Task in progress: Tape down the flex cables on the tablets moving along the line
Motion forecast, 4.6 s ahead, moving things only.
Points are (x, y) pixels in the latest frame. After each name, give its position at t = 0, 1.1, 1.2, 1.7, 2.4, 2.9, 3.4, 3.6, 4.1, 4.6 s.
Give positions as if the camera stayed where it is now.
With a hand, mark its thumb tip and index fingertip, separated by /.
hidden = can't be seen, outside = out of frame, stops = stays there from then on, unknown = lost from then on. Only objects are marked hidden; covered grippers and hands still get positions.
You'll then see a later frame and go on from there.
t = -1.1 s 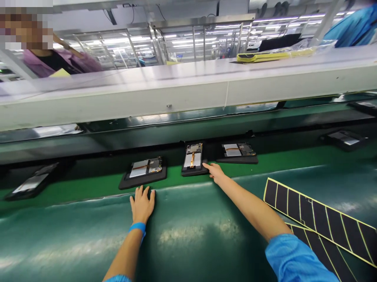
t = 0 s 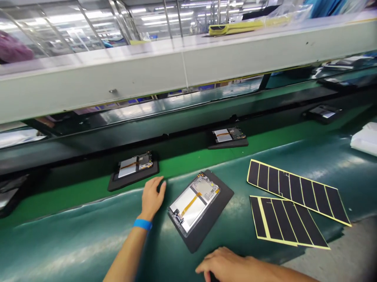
open tablet on black foam pad: (197, 205) (208, 215) stops
left hand: (164, 184)/(163, 178) (177, 221)/(178, 224) (180, 222)/(180, 226) (181, 221)/(181, 225) (184, 239)/(186, 221) (184, 240)/(186, 222) (185, 239)/(187, 221) (186, 239)/(187, 221) (187, 239)/(187, 221) (178, 221)/(179, 204)
right hand: outside (191, 222)/(190, 221) (191, 219)/(189, 219) (191, 228)/(189, 221) (191, 230)/(187, 220) (191, 232)/(187, 220) (191, 233)/(187, 221) (192, 234)/(187, 222) stops

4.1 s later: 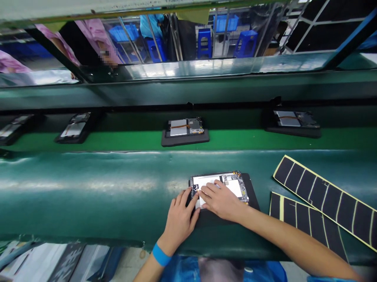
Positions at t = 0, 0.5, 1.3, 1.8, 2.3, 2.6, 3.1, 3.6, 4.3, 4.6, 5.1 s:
left hand: (196, 207)/(199, 193) (190, 189)/(193, 176) (194, 183)/(195, 175) (216, 192)/(220, 181) (275, 222)/(274, 202) (274, 220)/(275, 202) (276, 220)/(280, 208) stops
right hand: (201, 207)/(198, 193) (203, 206)/(199, 194) (213, 206)/(210, 199) (282, 212)/(280, 213) (282, 195)/(277, 195) (281, 194)/(276, 194) (281, 194)/(278, 196) (281, 193)/(279, 198) (284, 195)/(281, 198) (283, 195)/(281, 199) (278, 191)/(279, 196)

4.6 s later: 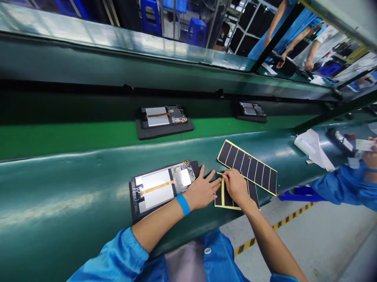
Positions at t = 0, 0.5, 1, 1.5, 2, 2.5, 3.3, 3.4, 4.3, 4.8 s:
open tablet on black foam pad: (164, 188) (164, 188) (164, 188) (164, 188) (165, 191) (161, 192) (152, 191) (146, 194) (139, 113) (139, 113)
small black tape strip: hidden (218, 175) (218, 173) (156, 201) (142, 194) (140, 192) hidden hidden hidden hidden
left hand: (219, 197)/(223, 186) (219, 196)/(222, 186) (219, 196)/(223, 186) (194, 239)/(195, 229) (140, 220)/(143, 204) (147, 213)/(146, 192) (160, 226)/(155, 193) (154, 230)/(146, 194) (188, 182)/(191, 169) (217, 199)/(220, 180)
right hand: (224, 174)/(223, 177) (221, 172)/(222, 176) (221, 170)/(222, 175) (159, 195)/(159, 199) (144, 190)/(145, 193) (144, 189)/(143, 188) (192, 182)/(189, 181) (196, 184)/(194, 183) (229, 175)/(228, 178) (225, 176)/(225, 177)

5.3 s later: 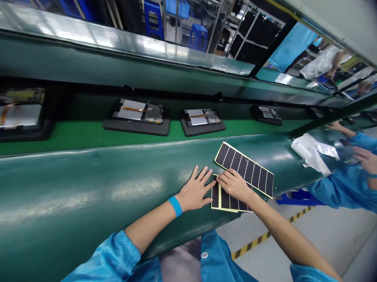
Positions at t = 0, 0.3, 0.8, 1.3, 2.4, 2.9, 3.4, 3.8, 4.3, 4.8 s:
open tablet on black foam pad: (21, 110) (21, 110) (21, 110) (21, 110) (54, 111) (40, 109) (106, 155) (156, 189) (162, 188) (161, 188)
small black tape strip: (216, 178) (215, 177) (216, 172) (194, 178) (189, 188) (195, 189) hidden hidden hidden hidden
left hand: (213, 201)/(216, 181) (213, 201)/(216, 181) (213, 197)/(217, 180) (196, 182)/(202, 179) (33, 122)/(41, 126) (8, 105)/(6, 109) unknown
right hand: (219, 180)/(217, 180) (217, 180)/(217, 180) (220, 170)/(218, 171) (197, 181)/(193, 182) (193, 192)/(188, 191) (199, 194)/(193, 193) (188, 198)/(183, 197) (157, 206)/(151, 206) (138, 208)/(132, 196) (137, 206)/(133, 194)

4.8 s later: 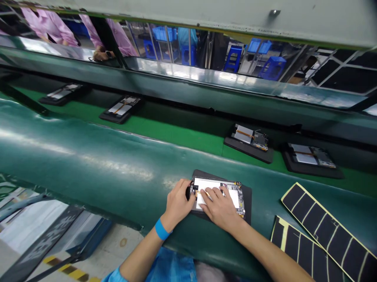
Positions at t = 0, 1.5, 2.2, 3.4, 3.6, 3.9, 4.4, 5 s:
left hand: (190, 192)/(194, 185) (191, 206)/(198, 195) (192, 205)/(198, 195) (192, 205)/(195, 199) (194, 205)/(198, 202) (194, 203)/(199, 198) (188, 204)/(192, 195) (195, 208)/(199, 195)
right hand: (200, 203)/(200, 191) (197, 210)/(197, 195) (199, 211)/(198, 196) (196, 198)/(195, 196) (195, 199)/(196, 199) (196, 196)/(198, 199) (198, 193)/(199, 194) (199, 190)/(198, 192)

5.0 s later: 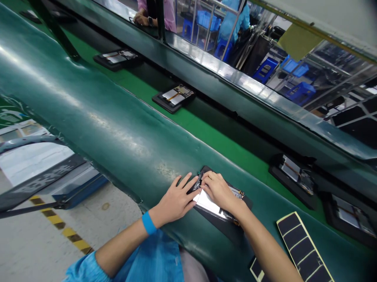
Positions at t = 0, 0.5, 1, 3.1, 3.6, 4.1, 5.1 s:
open tablet on black foam pad: (220, 200) (221, 197) (235, 154) (280, 160) stops
open tablet on black foam pad: (176, 96) (176, 96) (176, 96) hidden (336, 260) (282, 229) (283, 221)
left hand: (195, 201)/(202, 190) (194, 197)/(200, 181) (187, 188)/(192, 172) unknown
right hand: (203, 186)/(202, 187) (210, 218)/(209, 201) (227, 170)/(225, 160) (220, 166)/(221, 162) (229, 192)/(225, 190) (205, 200)/(207, 188) (203, 201)/(207, 188)

